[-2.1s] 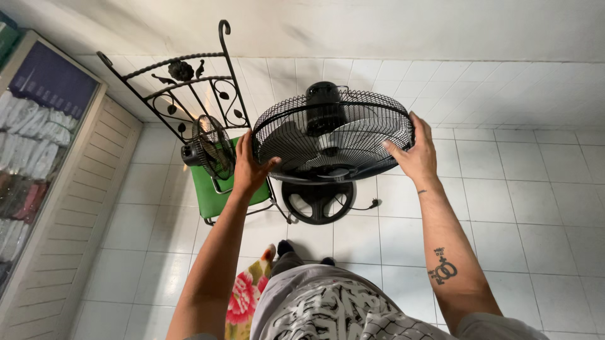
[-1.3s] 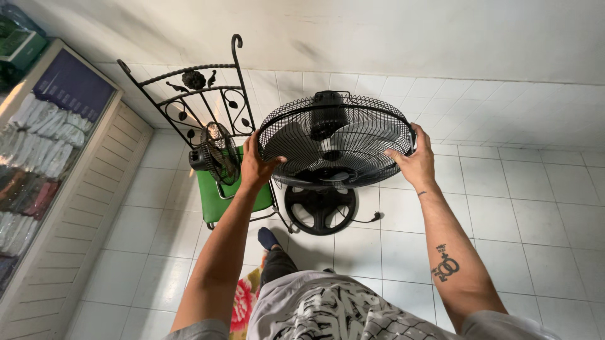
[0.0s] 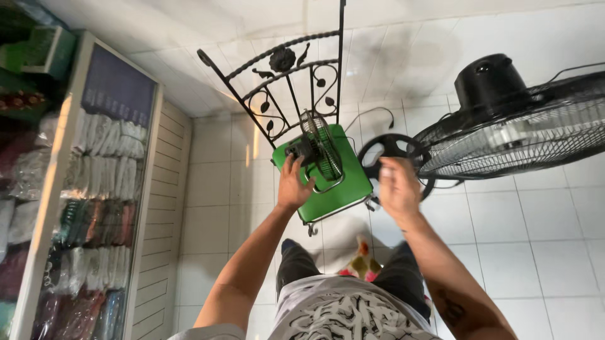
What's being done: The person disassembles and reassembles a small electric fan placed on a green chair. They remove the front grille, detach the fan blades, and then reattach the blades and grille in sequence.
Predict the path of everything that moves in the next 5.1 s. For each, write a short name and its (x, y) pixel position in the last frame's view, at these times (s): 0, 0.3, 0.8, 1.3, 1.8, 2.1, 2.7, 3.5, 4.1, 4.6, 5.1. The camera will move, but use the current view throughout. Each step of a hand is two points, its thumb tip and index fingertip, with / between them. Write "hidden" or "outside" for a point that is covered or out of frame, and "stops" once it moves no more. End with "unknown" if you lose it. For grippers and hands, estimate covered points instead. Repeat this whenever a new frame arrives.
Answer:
small black desk fan: (316, 149) (316, 149) (316, 149) (295, 141) (287, 146) (287, 150) (307, 151) (308, 154) (298, 144) stops
round black wire front grille: (327, 145) (327, 145) (327, 145) (306, 131) (298, 136) (300, 143) (315, 160) (319, 157) (302, 152) stops
black-handled screwdriver: (392, 178) (354, 169) (340, 144) (328, 158) (324, 181) (313, 191) (301, 203) (351, 134) (352, 119) (351, 122) (345, 130)
left hand: (314, 180)/(300, 157) (300, 187)/(289, 167) (328, 173)/(291, 154) (318, 172)/(296, 158) (297, 180)/(286, 162) (287, 189)/(281, 169) (276, 186)/(282, 169) (279, 176)/(275, 174) (256, 152)/(256, 154) (258, 155)/(256, 156) (254, 156)/(252, 154)
right hand: (384, 167)/(384, 160) (348, 169)/(351, 164) (338, 144)/(335, 140) (325, 163)/(323, 153) (322, 185)/(320, 174) (312, 196)/(313, 188) (299, 205)/(302, 199) (347, 119)/(343, 121) (345, 119)/(342, 125) (345, 121)/(342, 127) (344, 125)/(339, 131)

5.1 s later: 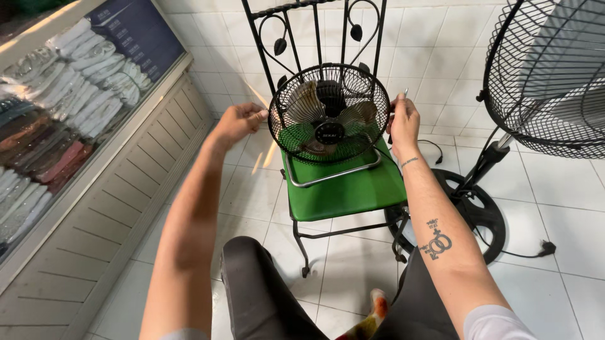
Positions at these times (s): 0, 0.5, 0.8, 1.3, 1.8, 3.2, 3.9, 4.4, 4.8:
small black desk fan: (328, 115) (333, 120) (332, 119) (330, 120) (329, 120) (329, 116) (319, 103) stops
round black wire front grille: (329, 130) (334, 134) (337, 134) (333, 136) (330, 136) (329, 130) (318, 97) (318, 92) (315, 97)
black-handled screwdriver: (401, 106) (405, 116) (408, 113) (347, 184) (341, 187) (346, 187) (345, 161) stops
left hand: (268, 114)/(266, 116) (281, 125)/(272, 112) (269, 139)/(275, 132) (314, 165)/(309, 158) (313, 164)/(307, 156) (324, 164)/(323, 169) (315, 142)/(322, 148) (315, 138)/(317, 148) (310, 138)/(308, 143)
right hand: (402, 96)/(391, 108) (399, 107)/(392, 123) (407, 107)/(396, 121) (369, 155)/(347, 164) (369, 159)/(345, 170) (348, 163)/(337, 167) (332, 160)/(332, 159) stops

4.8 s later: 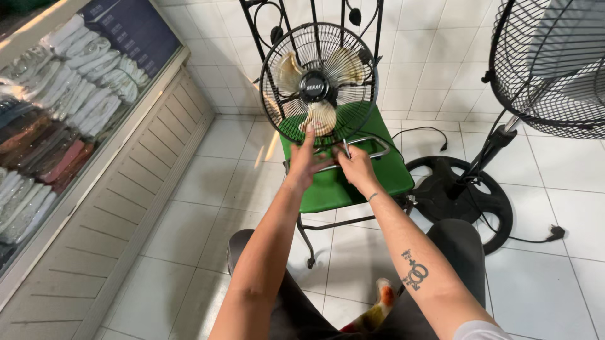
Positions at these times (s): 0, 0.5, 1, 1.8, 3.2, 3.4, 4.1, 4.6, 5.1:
small black desk fan: (319, 90) (321, 99) (331, 118) (333, 107) (329, 110) stops
round black wire front grille: (314, 86) (320, 107) (328, 135) (331, 121) outside outside (315, 54) (316, 66) (323, 62)
black-handled screwdriver: (347, 150) (360, 188) (411, 125) (417, 96) outside outside (382, 48) hidden hidden
left hand: (311, 129)/(309, 134) (292, 121)/(255, 115) (305, 137)/(261, 115) (307, 117)/(263, 96) outside unknown
right hand: (337, 150)/(334, 149) (356, 152)/(351, 157) (401, 112)/(394, 113) (411, 80)/(402, 97) outside outside (371, 42)/(367, 51) (365, 65)/(365, 76) (367, 69)/(367, 78)

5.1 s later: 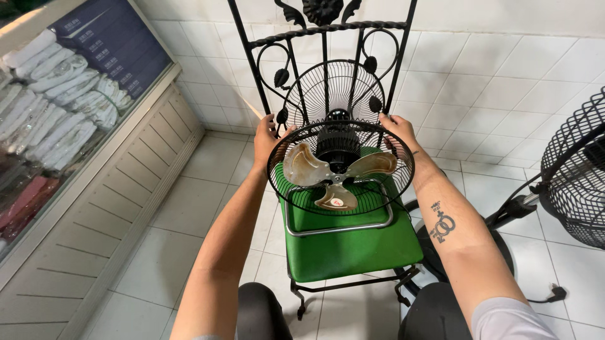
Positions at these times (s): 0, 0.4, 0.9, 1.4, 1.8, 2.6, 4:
small black desk fan: (339, 169) (339, 169) (339, 169) (334, 169) (305, 168) (293, 180) (339, 161)
black-handled screwdriver: hidden hidden (413, 207) (403, 203) (379, 222) (364, 232) (396, 179)
left hand: (293, 127)/(271, 116) (250, 155)/(249, 153) (301, 216)/(283, 202) (301, 210)/(273, 191) (272, 187)/(268, 173) (271, 184)/(285, 182) (327, 222)/(309, 210)
right hand: (380, 114)/(379, 122) (394, 130)/(390, 133) (406, 213)/(410, 196) (398, 204)/(396, 190) (373, 230)/(365, 221) (364, 243)/(357, 221) (391, 174)/(387, 171)

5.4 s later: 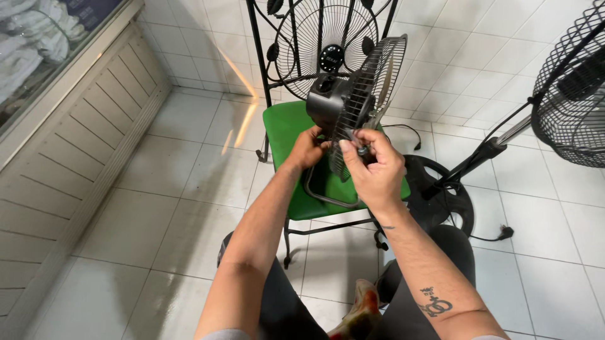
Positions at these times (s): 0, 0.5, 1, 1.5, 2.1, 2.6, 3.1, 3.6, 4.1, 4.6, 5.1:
small black desk fan: (352, 104) (344, 89) (348, 92) (343, 101) (344, 98) (345, 97) (345, 97) (346, 99) (351, 98) stops
black-handled screwdriver: (363, 151) (444, 81) (445, 85) (379, 164) (368, 155) (363, 154) (364, 156) (365, 148) stops
left hand: (332, 143)/(334, 129) (344, 141)/(333, 133) (325, 145)/(327, 136) (320, 147)/(322, 143) (323, 146)/(325, 144) (324, 144)/(324, 141) (324, 144)/(323, 137) stops
right hand: (347, 143)/(359, 137) (421, 78)/(419, 77) (430, 80)/(429, 76) (379, 167)/(380, 162) (368, 161)/(364, 151) (367, 157)/(359, 155) (369, 154)/(359, 160) (370, 150)/(369, 144) (362, 156)/(363, 149) (371, 154)/(364, 144) (361, 156)/(361, 147)

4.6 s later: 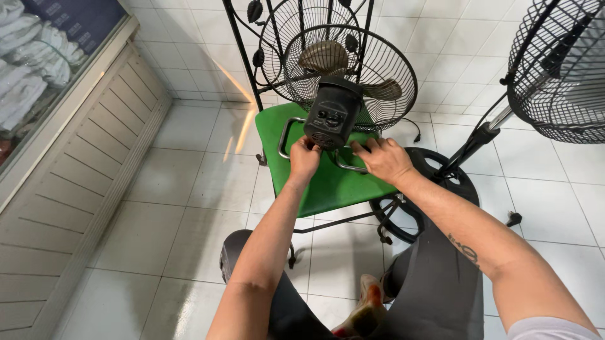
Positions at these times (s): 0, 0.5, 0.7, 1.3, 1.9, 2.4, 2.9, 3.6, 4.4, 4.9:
small black desk fan: (342, 97) (340, 97) (342, 95) (344, 93) (332, 94) (310, 110) (300, 120) (299, 118) (306, 115) (327, 115)
black-handled screwdriver: (354, 147) (354, 149) (352, 147) (378, 147) (405, 110) (321, 175) (376, 138) (359, 125) stops
left hand: (319, 144)/(319, 138) (319, 143)/(318, 134) (321, 143)/(319, 135) (325, 151)/(297, 124) (328, 130)/(286, 104) (268, 103)/(270, 96) (260, 105)/(272, 99) (262, 105)/(274, 101) (272, 103)/(273, 94) (344, 146)/(304, 97)
right hand: (362, 152)/(354, 143) (352, 154)/(352, 146) (355, 154)/(353, 147) (375, 148)/(379, 143) (389, 109)/(392, 105) (317, 183)/(318, 164) (375, 148)/(383, 134) (362, 134)/(366, 123) stops

